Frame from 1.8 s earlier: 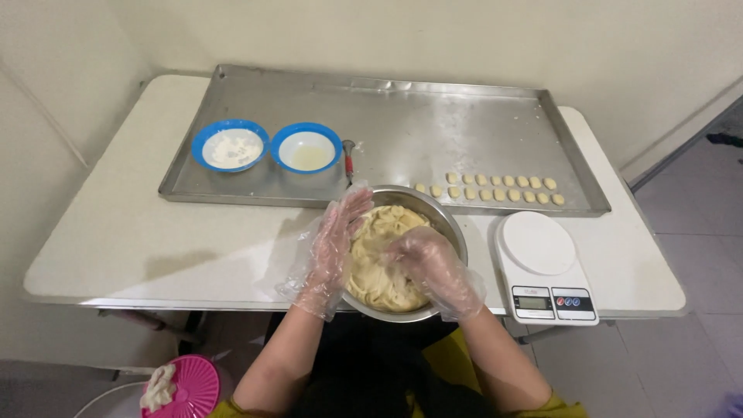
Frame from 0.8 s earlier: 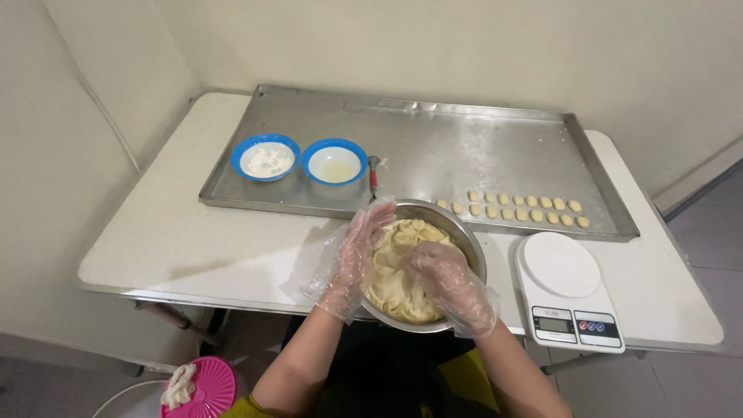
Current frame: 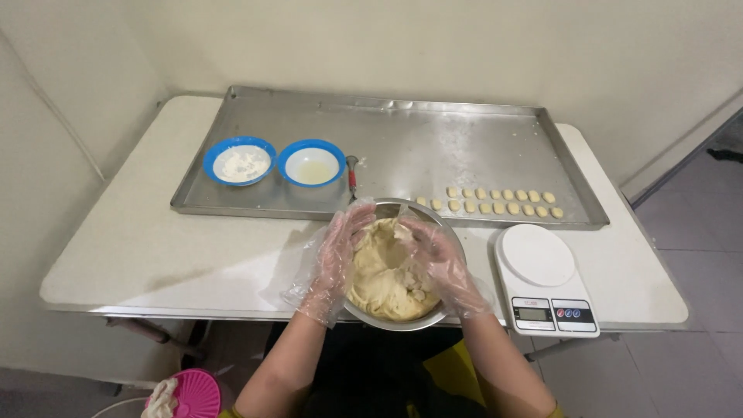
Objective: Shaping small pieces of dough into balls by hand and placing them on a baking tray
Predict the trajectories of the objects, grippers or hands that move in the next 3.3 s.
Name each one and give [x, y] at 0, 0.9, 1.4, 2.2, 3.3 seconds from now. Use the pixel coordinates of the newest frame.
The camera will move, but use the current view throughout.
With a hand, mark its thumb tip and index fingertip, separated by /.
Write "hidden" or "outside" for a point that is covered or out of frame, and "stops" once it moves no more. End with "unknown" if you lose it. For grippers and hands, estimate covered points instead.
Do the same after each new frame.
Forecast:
small piece of pale dough: [402, 232] [404, 234] [410, 234] [412, 238] [541, 254]
left hand: [338, 214]/[370, 203] [339, 214]/[370, 202] [328, 225]/[364, 201] [287, 230]/[335, 205] [305, 223]/[344, 198]
right hand: [400, 251]/[402, 227] [402, 240]/[398, 232] [406, 242]/[404, 220] [400, 238]/[394, 227] [562, 245]/[549, 247]

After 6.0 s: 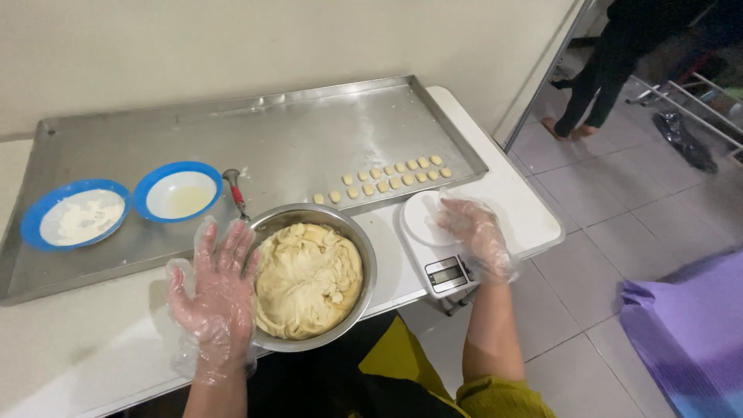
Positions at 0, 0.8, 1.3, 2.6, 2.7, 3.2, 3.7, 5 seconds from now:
small piece of pale dough: [441, 215] [368, 229] hidden hidden hidden hidden hidden [266, 284]
left hand: [175, 266]/[214, 222] [179, 282]/[235, 222] [214, 262]/[264, 217] [183, 277]/[253, 214] [184, 275]/[257, 213] [185, 276]/[256, 212] [281, 255]/[295, 212] [192, 268]/[254, 213]
right hand: [487, 254]/[461, 205] [356, 242]/[363, 229] [264, 314]/[274, 292] [257, 347]/[224, 292] [245, 365]/[210, 308] [252, 358]/[222, 295] [269, 321]/[254, 283] [262, 311]/[260, 281]

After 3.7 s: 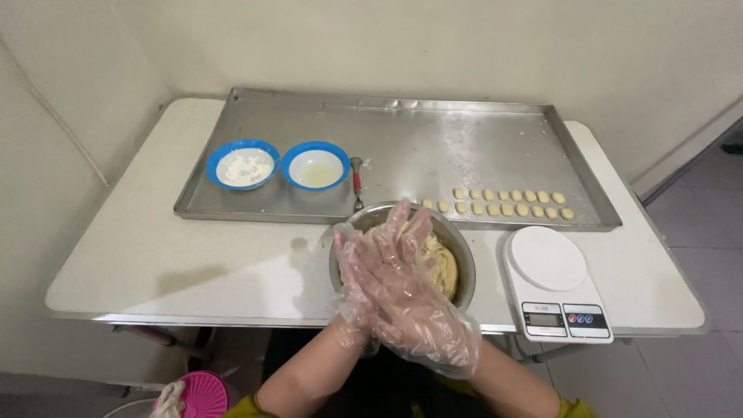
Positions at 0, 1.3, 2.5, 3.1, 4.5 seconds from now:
left hand: [390, 242]/[415, 207] [317, 230]/[382, 198] [311, 232]/[378, 196] [323, 230]/[388, 202] [306, 235]/[375, 196]
right hand: [368, 296]/[368, 258] [368, 284]/[375, 258] [380, 288]/[382, 260] [358, 305]/[351, 257] [363, 295]/[360, 231]

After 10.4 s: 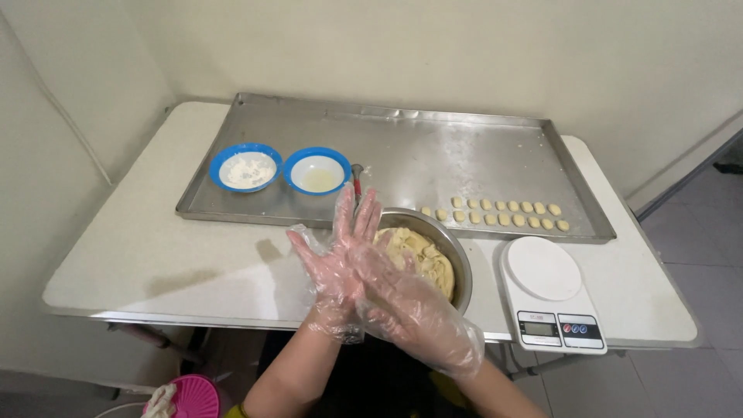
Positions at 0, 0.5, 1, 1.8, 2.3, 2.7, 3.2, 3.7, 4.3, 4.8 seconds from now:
small piece of pale dough: hidden hidden hidden [371, 274] [390, 267] [377, 266] [360, 264] [381, 266] [374, 277] [369, 286]
left hand: [289, 232]/[350, 190] [288, 233]/[349, 190] [295, 231]/[356, 188] [311, 235]/[377, 201] [301, 236]/[362, 199] [312, 236]/[376, 204] [298, 232]/[362, 193] [309, 240]/[369, 201] [316, 238]/[385, 204] [311, 237]/[381, 200]
right hand: [370, 301]/[345, 268] [387, 263]/[352, 240] [377, 278]/[346, 255] [381, 275]/[373, 238] [383, 275]/[386, 251] [369, 288]/[371, 264] [369, 284]/[368, 260] [375, 275]/[385, 271] [383, 258]/[397, 231] [363, 292]/[369, 278]

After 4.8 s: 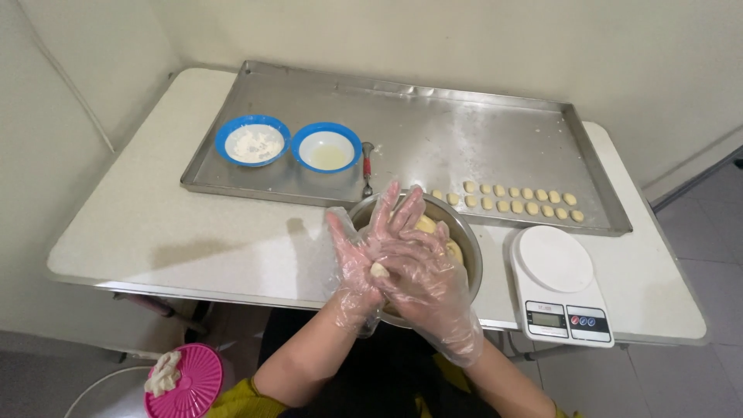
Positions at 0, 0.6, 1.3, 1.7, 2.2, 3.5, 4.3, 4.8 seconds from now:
small piece of pale dough: [378, 271] hidden hidden [383, 265] [402, 249] hidden [393, 256] [388, 259]
left hand: [320, 217]/[394, 182] [326, 217]/[398, 186] [340, 212]/[418, 191] [337, 209]/[411, 188] [337, 216]/[400, 194] [348, 209]/[414, 196] [344, 212]/[411, 193] [366, 207]/[429, 204]
right hand: [372, 276]/[379, 263] [384, 253]/[390, 252] [391, 269]/[399, 255] [391, 267]/[386, 251] [400, 245]/[407, 240] [392, 269]/[385, 249] [390, 261]/[393, 252] [380, 263]/[384, 243]

